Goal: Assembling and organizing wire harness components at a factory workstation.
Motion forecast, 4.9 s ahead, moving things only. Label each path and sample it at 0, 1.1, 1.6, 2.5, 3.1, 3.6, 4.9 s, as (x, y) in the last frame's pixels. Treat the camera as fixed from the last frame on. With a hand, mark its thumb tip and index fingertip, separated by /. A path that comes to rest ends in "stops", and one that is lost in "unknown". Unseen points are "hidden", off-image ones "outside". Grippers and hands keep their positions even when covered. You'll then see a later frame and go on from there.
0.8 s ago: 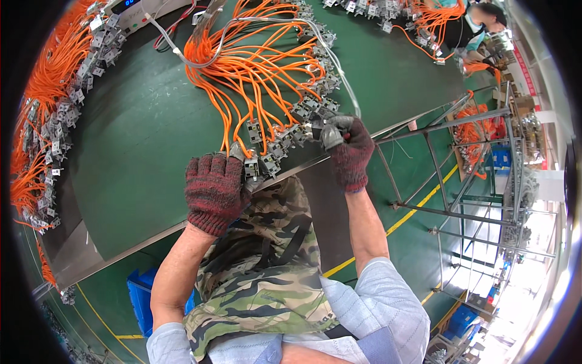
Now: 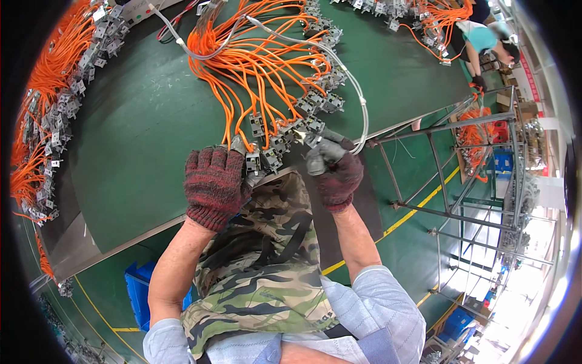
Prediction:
black test plug with gray cable: (312, 140) (310, 146) (305, 146) (278, 133) (300, 154) (294, 159) (255, 164)
left hand: (243, 177)/(235, 153) (246, 176)/(236, 157) (247, 178)/(238, 152) (249, 182)/(242, 153) (248, 178)/(239, 148) (251, 177)/(240, 148) (231, 180)/(223, 142)
right hand: (315, 152)/(322, 146) (321, 150)/(324, 144) (310, 152)/(317, 144) (272, 144)/(277, 127) (309, 156)/(316, 147) (298, 163)/(308, 152) (254, 176)/(265, 155)

